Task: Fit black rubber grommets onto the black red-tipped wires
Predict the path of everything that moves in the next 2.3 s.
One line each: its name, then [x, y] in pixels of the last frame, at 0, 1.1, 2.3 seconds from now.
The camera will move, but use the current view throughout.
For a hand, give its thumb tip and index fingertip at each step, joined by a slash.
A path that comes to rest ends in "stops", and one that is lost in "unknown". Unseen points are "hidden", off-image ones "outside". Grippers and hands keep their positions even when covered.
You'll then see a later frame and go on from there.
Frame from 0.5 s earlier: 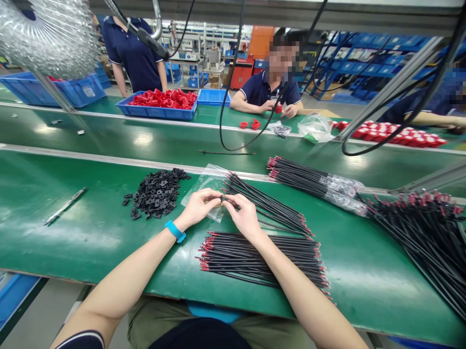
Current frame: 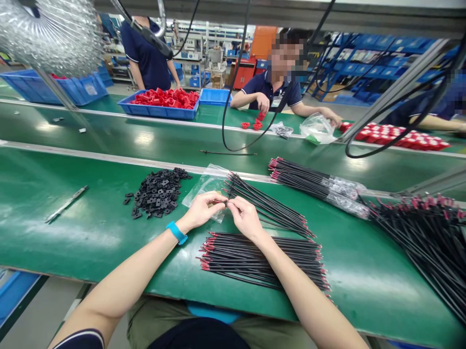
bundle of black red-tipped wires with grommets: [269, 207] [269, 207] [279, 203]
left hand: [225, 205]/[228, 202] [183, 185]/[183, 188] [187, 186]/[187, 188]
right hand: [230, 203]/[225, 209] [238, 203]/[241, 204] [246, 195]/[255, 187]

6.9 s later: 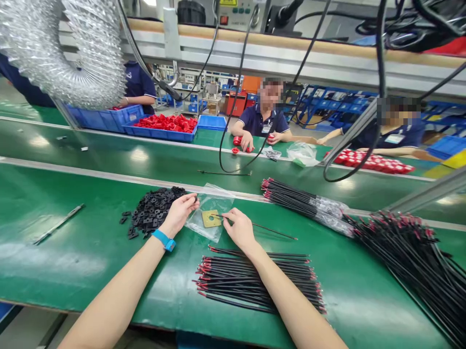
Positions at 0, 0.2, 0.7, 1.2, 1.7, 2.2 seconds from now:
black red-tipped wire: [256, 225] [260, 222] [253, 226] [255, 224] [256, 231] [255, 235]
black rubber grommet: [197, 199] [197, 199] [206, 206] [209, 208] [216, 213] [218, 215]
left hand: [197, 198]/[197, 195] [197, 199]/[197, 196] [207, 206]/[208, 202] [211, 209]/[211, 205] [216, 215]/[215, 206] [216, 217]/[219, 206]

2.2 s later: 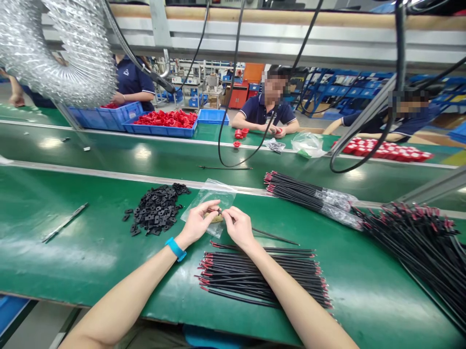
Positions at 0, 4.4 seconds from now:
black red-tipped wire: [258, 231] [278, 224]
black rubber grommet: [219, 210] [242, 198]
left hand: [217, 213]/[219, 202] [186, 195]/[187, 189]

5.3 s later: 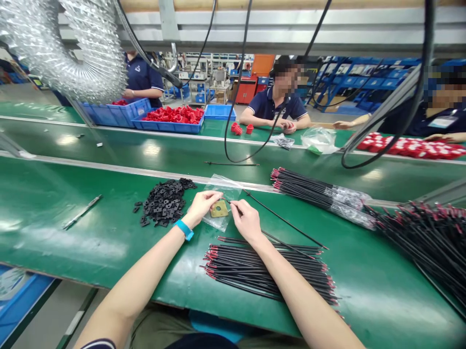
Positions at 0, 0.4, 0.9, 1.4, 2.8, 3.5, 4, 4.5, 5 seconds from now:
black red-tipped wire: [268, 234] [269, 232] [267, 230] [269, 231] [273, 231] [273, 231] [281, 224] stops
black rubber grommet: [221, 197] [218, 198] [218, 200] [222, 202] [227, 207] [228, 207] [242, 196] [243, 191] [243, 191]
black red-tipped wire: hidden hidden hidden hidden hidden hidden [265, 243] [265, 243] [269, 228]
left hand: [222, 194]/[223, 196] [218, 195]/[221, 196] [219, 195]/[222, 200] [221, 198]/[224, 203] [228, 209]/[232, 207] [227, 209]/[230, 206] [207, 192]/[209, 181] [191, 193]/[193, 192] [193, 194]/[193, 195]
right hand: [233, 205]/[229, 205] [231, 206]/[227, 206] [229, 208]/[226, 207] [229, 208]/[226, 208] [231, 208]/[227, 210] [231, 208]/[229, 214] [244, 199]/[242, 199] [232, 245]/[234, 237] [230, 213]/[229, 214]

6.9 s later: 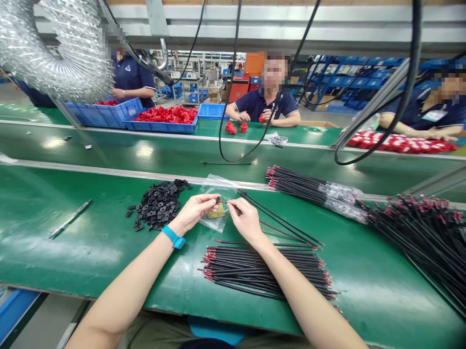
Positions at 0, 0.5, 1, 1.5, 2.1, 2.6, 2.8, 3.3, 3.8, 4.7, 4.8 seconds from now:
black red-tipped wire: [268, 226] [268, 226] [268, 227] [267, 227] [271, 224] [278, 220] stops
black rubber grommet: [218, 200] [222, 204] [220, 202] [223, 208] [229, 203] [241, 192] stops
black red-tipped wire: [261, 243] [261, 243] [261, 243] [261, 243] [261, 243] [261, 243] [262, 245] [269, 228] stops
left hand: [217, 202]/[220, 196] [223, 207]/[223, 201] [220, 205]/[219, 195] [222, 211]/[223, 192] [211, 200]/[213, 184] [181, 193]/[181, 196] [183, 193]/[183, 197] [181, 194]/[183, 198] [188, 198]/[188, 200] [215, 200]/[217, 197] [216, 201]/[217, 197]
right hand: [230, 205]/[226, 205] [228, 209]/[223, 208] [226, 207]/[223, 206] [226, 208]/[223, 213] [233, 202]/[230, 205] [234, 215]/[236, 216] [229, 245]/[231, 241] [231, 210]/[226, 208] [229, 212]/[225, 213] [229, 206]/[223, 207] [228, 207]/[223, 207]

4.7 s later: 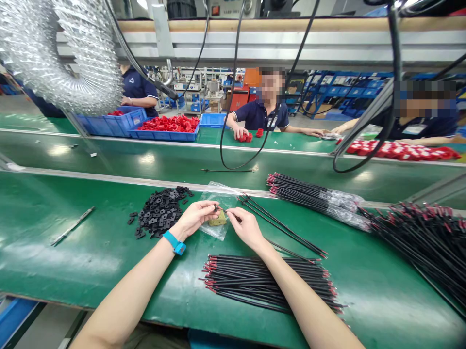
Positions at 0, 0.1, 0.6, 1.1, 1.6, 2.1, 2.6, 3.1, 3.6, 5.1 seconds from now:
black red-tipped wire: [267, 240] [267, 238] [268, 240] [271, 243] [271, 241] [269, 240] [268, 238] [276, 229] stops
black rubber grommet: [216, 207] [216, 207] [222, 214] [225, 219] [225, 216] [224, 216] [224, 217] [238, 202] stops
left hand: [216, 208]/[218, 204] [216, 208]/[218, 204] [223, 219]/[224, 211] [227, 222]/[229, 219] [226, 220]/[227, 216] [226, 219]/[225, 212] [225, 220]/[225, 208] [189, 203]/[190, 206] [190, 203]/[192, 204] [225, 218]/[224, 215]
right hand: [230, 213]/[224, 214] [229, 214]/[224, 214] [228, 216]/[224, 221] [227, 219]/[225, 228] [228, 217]/[225, 224] [226, 218]/[225, 221] [228, 217]/[228, 227] [224, 244]/[227, 242] [225, 233]/[223, 238] [230, 216]/[226, 217]

